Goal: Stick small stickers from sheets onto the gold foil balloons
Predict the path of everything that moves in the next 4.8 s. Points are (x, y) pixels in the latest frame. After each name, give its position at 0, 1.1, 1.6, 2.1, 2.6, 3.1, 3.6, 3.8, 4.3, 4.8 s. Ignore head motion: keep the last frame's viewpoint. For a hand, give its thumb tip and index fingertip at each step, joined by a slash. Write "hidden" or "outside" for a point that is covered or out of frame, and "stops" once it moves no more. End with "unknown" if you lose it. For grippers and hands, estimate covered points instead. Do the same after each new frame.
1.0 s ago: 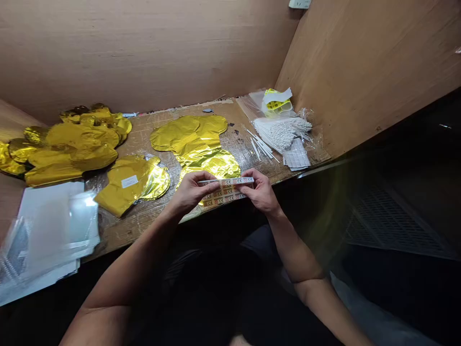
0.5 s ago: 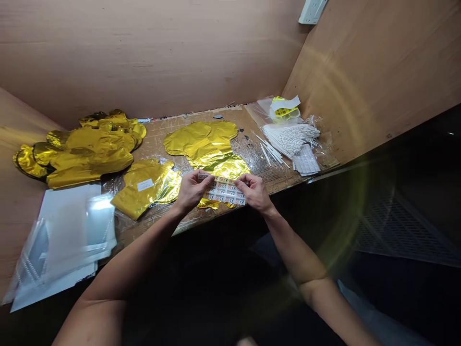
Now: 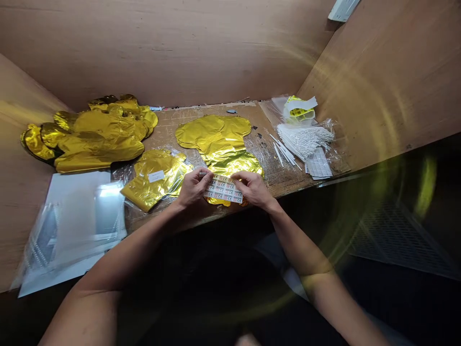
sheet of small stickers: (224, 189) (207, 146) (203, 145) (199, 144) (194, 143) (219, 182) (219, 183) (219, 183) (221, 172) (226, 177)
gold foil balloon: (223, 152) (223, 152) (225, 150) (227, 147) (225, 145) (224, 143) (226, 138) (238, 124) (234, 118) (234, 118)
left hand: (214, 175)/(212, 178) (189, 139)/(193, 147) unknown
right hand: (234, 180)/(229, 180) (249, 138)/(252, 137) unknown

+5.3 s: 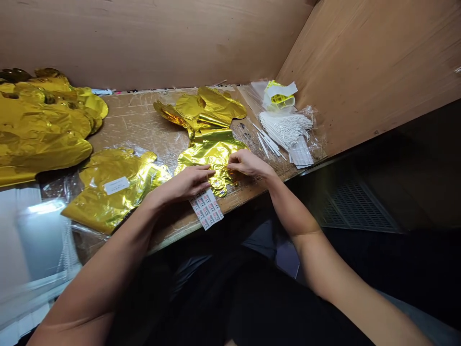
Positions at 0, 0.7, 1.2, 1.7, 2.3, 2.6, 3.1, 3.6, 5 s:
sheet of small stickers: (206, 208) (209, 187) (202, 170) (205, 173) (205, 174) (205, 174) (205, 175) (205, 175) (209, 177)
gold foil balloon: (212, 157) (213, 135) (217, 111) stops
left hand: (211, 186)/(219, 179) (201, 167)/(199, 171) (191, 153)/(189, 160) (196, 157)/(192, 163) (196, 157)/(193, 163) (196, 156)/(193, 164) (196, 156)/(193, 163) (196, 156)/(193, 163) (205, 165)/(195, 155)
right hand: (227, 167)/(231, 170) (227, 144)/(236, 148) (209, 160)/(207, 164) (215, 167)/(213, 167) (218, 169)/(211, 170) (217, 169)/(210, 167) (217, 170)/(210, 166) (218, 170)/(211, 168) (205, 158)/(205, 162)

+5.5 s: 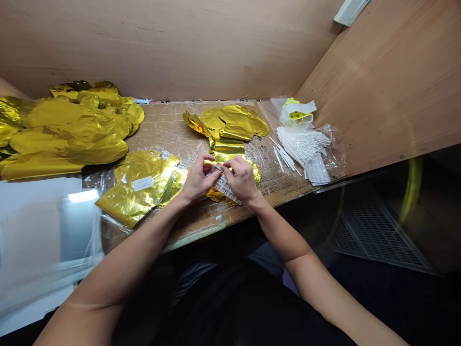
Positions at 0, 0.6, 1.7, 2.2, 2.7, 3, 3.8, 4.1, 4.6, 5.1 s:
sheet of small stickers: (225, 185) (221, 184) (214, 163) (216, 167) (220, 178) (221, 179) (217, 191) (212, 209) (210, 207) (214, 182)
gold foil balloon: (228, 155) (228, 155) (224, 181) (243, 118) (234, 126) (234, 126) (234, 126) (234, 126) (234, 126) hidden
gold foil balloon: hidden hidden hidden (225, 159) (225, 159) (225, 159) (225, 159) (225, 159) (224, 164) (229, 143)
left hand: (222, 174)/(215, 162) (219, 175)/(218, 162) (201, 153)/(199, 148) (202, 154)/(200, 152) (217, 166)/(209, 164) (218, 167)/(210, 166) (218, 178)/(212, 176) (218, 196)/(222, 186) (217, 193)/(216, 191) (213, 169)/(204, 169)
right hand: (224, 166)/(223, 170) (225, 174)/(226, 178) (229, 178)/(236, 180) (260, 104)/(259, 113) (223, 170)/(228, 172) (227, 170)/(224, 167) (237, 166)/(234, 168) (228, 181)/(228, 184) (229, 178)/(233, 178) unknown

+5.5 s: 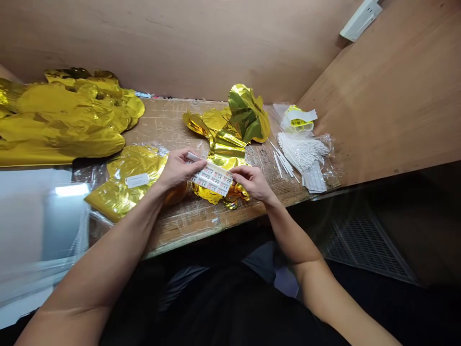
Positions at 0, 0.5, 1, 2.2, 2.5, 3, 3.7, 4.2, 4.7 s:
sheet of small stickers: (212, 178) (212, 180) (209, 204) (213, 188) (216, 171) (221, 176) (220, 188) stops
gold foil balloon: (227, 163) (227, 163) (227, 163) (250, 122) (237, 129) stops
left hand: (208, 165)/(200, 163) (208, 168)/(201, 165) (215, 189)/(213, 183) (215, 174)/(207, 174) (209, 159)/(203, 161) (212, 160)/(205, 167) (215, 166)/(207, 175) stops
right hand: (230, 177)/(226, 175) (232, 179)/(224, 176) (234, 178)/(234, 180) (269, 106)/(270, 115) (227, 170)/(229, 159) (235, 169)/(238, 180) (223, 173)/(221, 172) (220, 176)/(221, 181) (219, 174)/(217, 175)

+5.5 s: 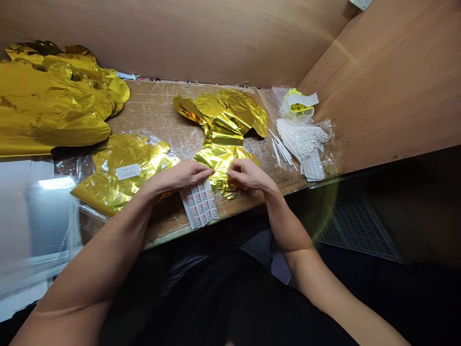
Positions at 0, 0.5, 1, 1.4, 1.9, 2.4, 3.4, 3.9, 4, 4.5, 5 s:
sheet of small stickers: (200, 204) (200, 200) (210, 195) (218, 181) (216, 182) (209, 202) (220, 183) (216, 178) (215, 178) (217, 182) (211, 196)
gold foil balloon: (222, 160) (222, 156) (252, 112) (230, 109) (230, 109) (230, 109) hidden hidden hidden hidden hidden
gold foil balloon: hidden hidden (234, 151) (234, 151) (234, 151) (234, 151) (232, 122) (231, 108) stops
left hand: (214, 177)/(201, 184) (212, 176)/(208, 180) (217, 166)/(204, 174) (215, 161)/(209, 166) (215, 169)/(211, 169) (200, 186)/(202, 187) (210, 174)/(207, 170) (216, 160)/(209, 166) (216, 160)/(209, 166) (217, 162)/(211, 168) (217, 176)/(211, 178)
right hand: (227, 171)/(232, 176) (229, 173)/(235, 173) (270, 104)/(266, 121) (213, 161)/(212, 163) (211, 161)/(212, 167) (228, 177)/(239, 179) unknown

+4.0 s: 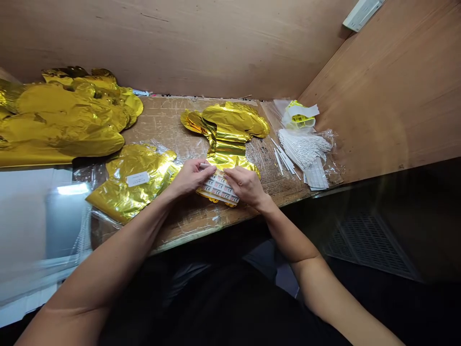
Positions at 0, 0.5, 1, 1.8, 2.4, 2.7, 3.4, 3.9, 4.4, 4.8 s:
sheet of small stickers: (218, 186) (220, 190) (214, 204) (220, 199) (217, 186) (218, 189) (216, 189) (216, 189) (208, 212) (208, 212)
gold foil balloon: (229, 161) (229, 161) (229, 161) (228, 156) (240, 130) stops
left hand: (220, 169)/(213, 175) (221, 171)/(214, 176) (221, 184)/(215, 186) (218, 185)/(212, 187) (217, 169)/(209, 173) (218, 170)/(209, 173) (216, 171)/(208, 173) (217, 172)/(208, 173) (216, 192)/(221, 189) (215, 191)/(222, 187)
right hand: (225, 176)/(221, 174) (226, 176)/(223, 171) (234, 173)/(233, 176) (232, 171)/(239, 178) (232, 178)/(226, 176) (233, 185)/(225, 181) (230, 189)/(224, 187) (229, 184)/(225, 181) (229, 184)/(231, 188) (230, 182)/(235, 181)

